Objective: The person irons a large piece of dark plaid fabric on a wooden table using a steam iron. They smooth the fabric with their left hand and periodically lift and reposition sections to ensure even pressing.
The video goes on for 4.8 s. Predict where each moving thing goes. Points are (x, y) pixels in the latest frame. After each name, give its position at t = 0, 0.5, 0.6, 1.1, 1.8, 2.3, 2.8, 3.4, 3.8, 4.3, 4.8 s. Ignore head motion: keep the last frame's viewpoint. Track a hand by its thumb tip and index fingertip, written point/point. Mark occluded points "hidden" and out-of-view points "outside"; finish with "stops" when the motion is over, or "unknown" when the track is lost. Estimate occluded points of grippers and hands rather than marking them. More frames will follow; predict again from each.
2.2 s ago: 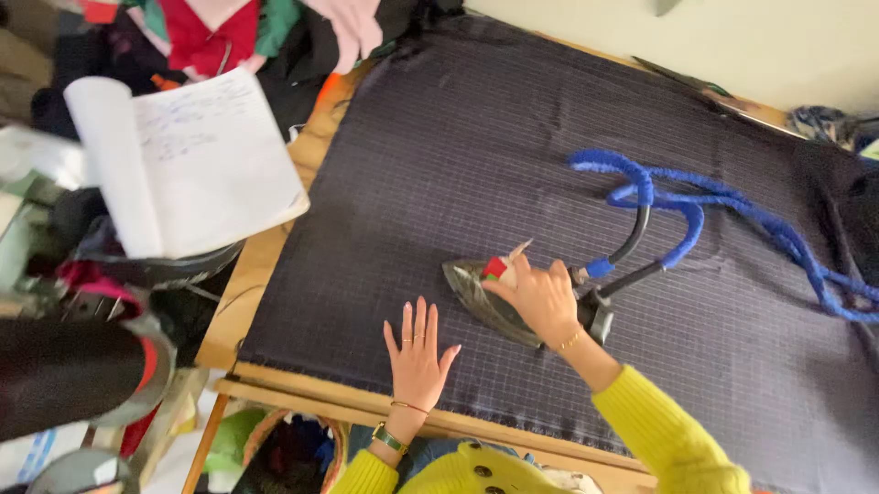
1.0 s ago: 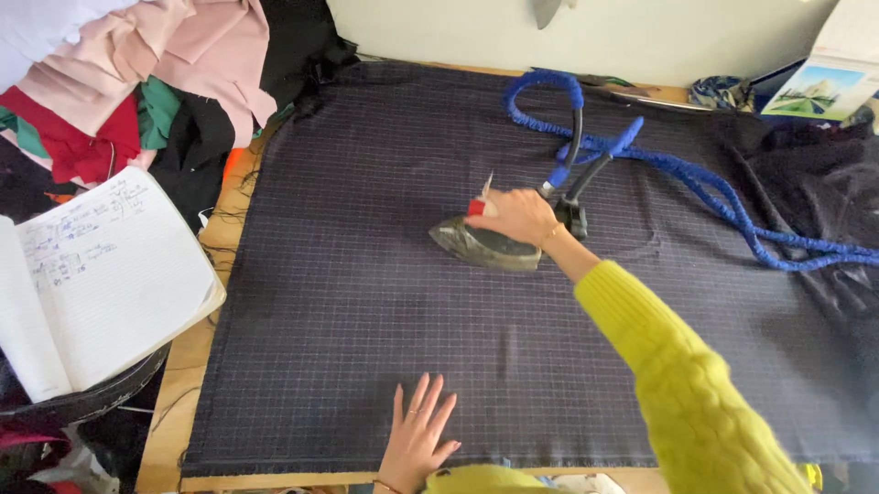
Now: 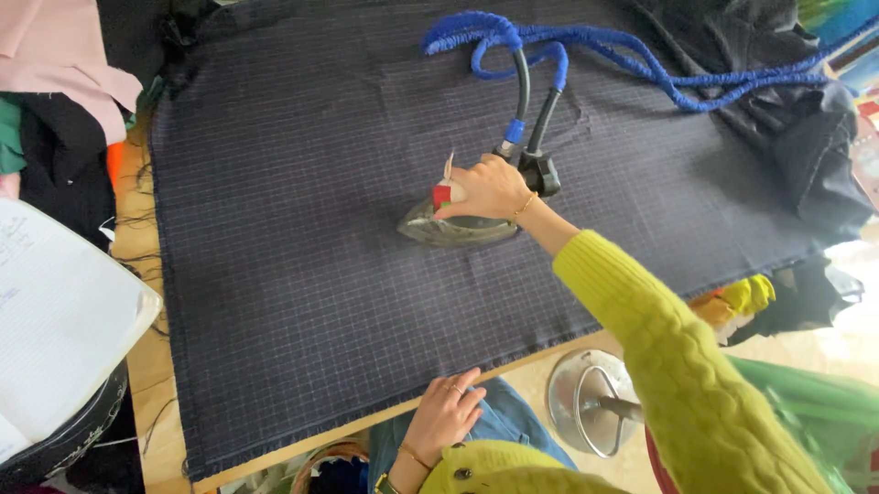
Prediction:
steam iron with red handle and blue hose: (470, 213) (524, 310) (533, 316) (519, 313) (465, 344) (465, 346) (468, 308) (418, 284) (434, 359) (434, 360) (452, 268)
left hand: (479, 406)/(481, 394) (476, 409)/(480, 396) (477, 410)/(481, 397) (480, 419)/(486, 406) (470, 424)/(472, 418) (451, 422)/(450, 416) (443, 416)/(436, 396) (447, 426)/(448, 422) (445, 429)/(445, 432) (446, 425)/(446, 429) (457, 384)/(443, 356)
right hand: (437, 220)/(447, 167) (504, 342)/(514, 290) (511, 349)/(523, 295) (483, 322)/(511, 279) (435, 377)/(441, 320) (438, 381)/(444, 320) (434, 326)/(453, 275) (379, 293)/(397, 253) (405, 390)/(402, 334) (405, 394)/(408, 333) (408, 264)/(434, 231)

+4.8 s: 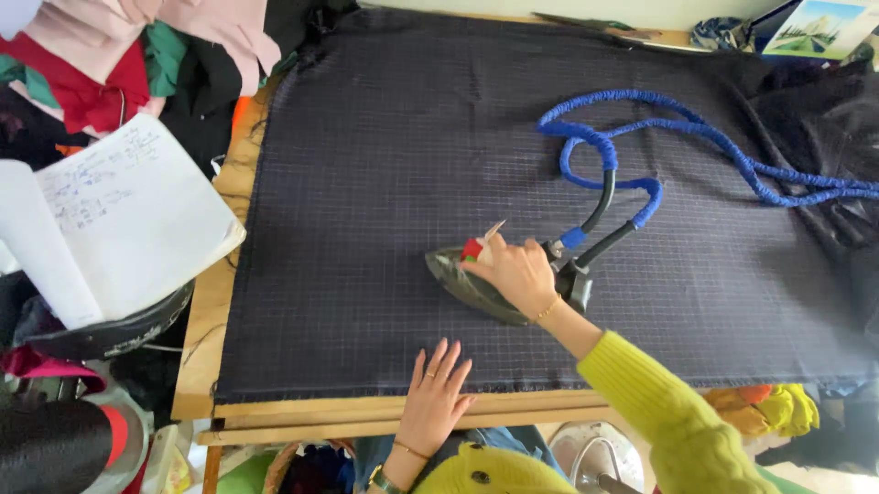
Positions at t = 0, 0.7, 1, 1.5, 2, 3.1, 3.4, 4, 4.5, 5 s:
steam iron with red handle and blue hose: (501, 283) (512, 140) (511, 125) (513, 129) (541, 212) (634, 236) outside (676, 222) (609, 202) (641, 176)
left hand: (474, 396)/(469, 364) (498, 331)/(480, 289) (500, 333)/(481, 289) (500, 329)/(487, 296) (512, 323)/(495, 283) (510, 322)/(494, 272) (511, 320)/(494, 270) (505, 325)/(499, 276) (513, 326)/(504, 282) (523, 323)/(523, 269)
right hand: (462, 267)/(494, 244) (479, 107)/(508, 103) (478, 94)/(506, 82) (481, 98)/(508, 85) (507, 200)/(531, 180) (657, 209)/(634, 204) outside (678, 200)/(663, 189) (595, 175)/(627, 166) (638, 135)/(674, 133)

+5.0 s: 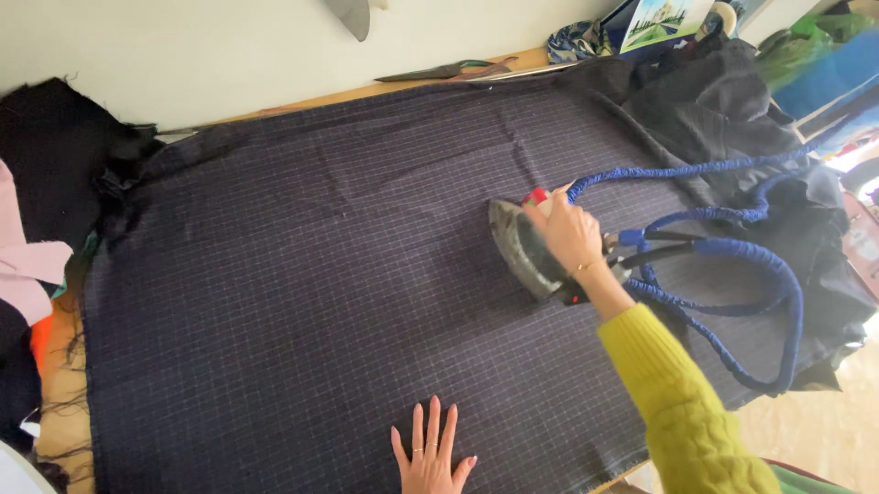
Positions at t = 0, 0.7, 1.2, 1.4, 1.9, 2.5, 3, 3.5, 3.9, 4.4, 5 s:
steam iron with red handle and blue hose: (544, 248) (571, 261) (568, 291) (573, 272) (594, 204) (595, 202) (596, 204) (594, 203) (596, 203) (585, 253) (528, 327)
left hand: (475, 456)/(453, 408) (480, 436)/(455, 392) (468, 422)/(441, 383) stops
right hand: (526, 210)/(561, 192) (552, 227)/(573, 218) (547, 267)/(572, 262) (556, 239)/(586, 242) (581, 159)/(606, 168) (580, 159)/(606, 167) (581, 159)/(606, 172) (581, 159)/(608, 169) (582, 160)/(607, 172) (569, 221)/(584, 231) (503, 325)/(525, 298)

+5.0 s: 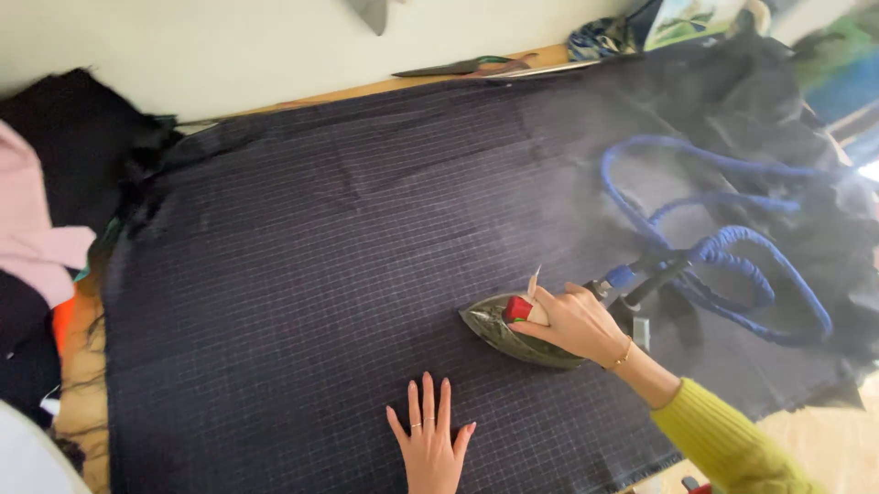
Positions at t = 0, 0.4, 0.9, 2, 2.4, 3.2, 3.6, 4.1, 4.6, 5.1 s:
steam iron with red handle and blue hose: (541, 329) (440, 276) (367, 202) (359, 185) (358, 186) (368, 180) (404, 241) (430, 262) (425, 179) (425, 167)
left hand: (476, 422)/(446, 381) (397, 387)/(358, 359) (314, 336)/(270, 320) stops
right hand: (515, 326)/(538, 300) (406, 261)/(426, 224) (319, 171)/(354, 158) (313, 155)/(348, 133) (310, 154)/(346, 137) (323, 137)/(360, 141) (367, 211)/(404, 207) (400, 237)/(431, 218) (392, 138)/(427, 141) (393, 122)/(425, 134)

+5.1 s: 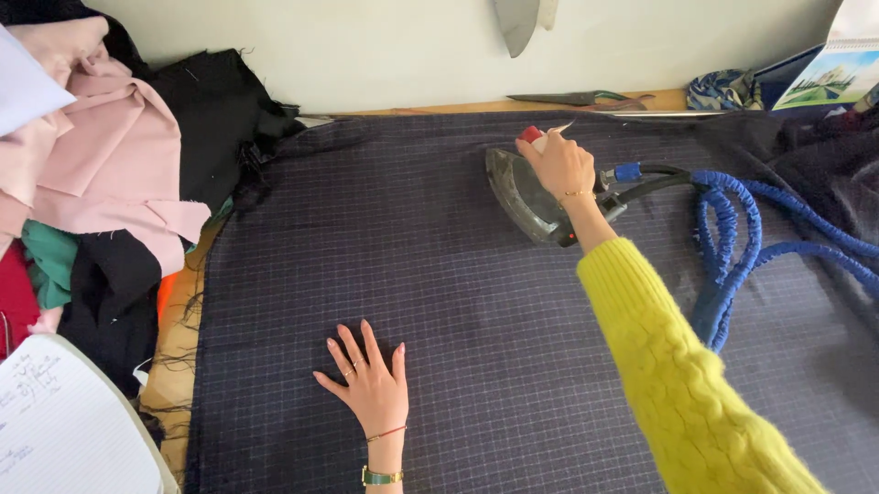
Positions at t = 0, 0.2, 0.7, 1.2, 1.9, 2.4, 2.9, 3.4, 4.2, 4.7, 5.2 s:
steam iron with red handle and blue hose: (538, 191) (539, 192) (556, 244) (628, 405) (694, 364) (736, 309) (772, 281) (734, 304) (685, 192) stops
left hand: (401, 345)/(364, 323) (401, 345)/(364, 323) (402, 344)/(365, 322) (407, 344)/(371, 322) (404, 348)/(368, 325) (549, 368)/(528, 341) (690, 440)/(679, 394) (694, 439)/(687, 391) (683, 436)/(684, 386) stops
right hand: (518, 141)/(545, 158) (518, 140)/(546, 158) (533, 199)/(560, 204) (610, 387)/(638, 358) (686, 325)/(716, 331) (724, 268)/(750, 273) (766, 237)/(783, 250) (720, 271)/(745, 278) (667, 145)/(690, 157) (670, 138)/(690, 155) (669, 137)/(690, 156)

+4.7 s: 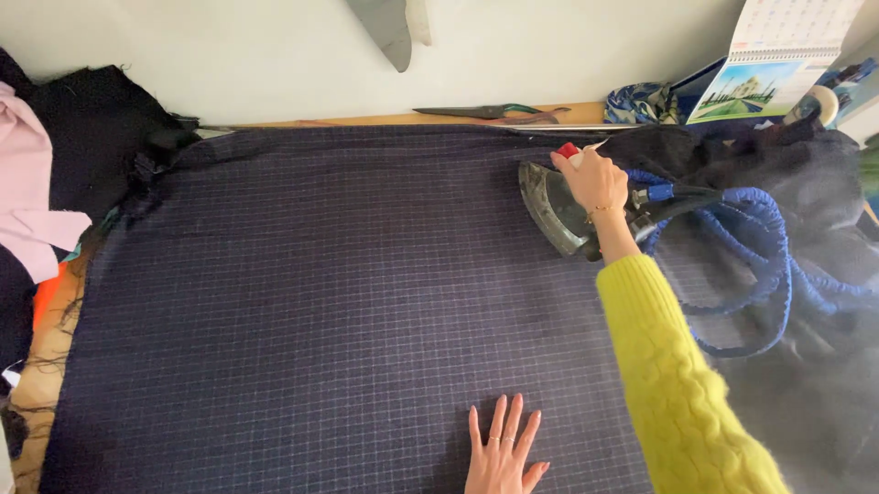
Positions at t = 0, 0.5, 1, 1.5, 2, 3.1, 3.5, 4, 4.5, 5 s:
steam iron with red handle and blue hose: (571, 204) (571, 205) (594, 207) (605, 294) (601, 335) (589, 201) (577, 233) (571, 246) stops
right hand: (552, 154)/(580, 172) (551, 153)/(580, 173) (579, 153)/(603, 171) (591, 249)/(620, 262) (591, 305)/(621, 296) (572, 152)/(598, 166) (555, 201)/(579, 196) (690, 284)/(693, 280) (709, 241)/(711, 242) (702, 243)/(710, 227)

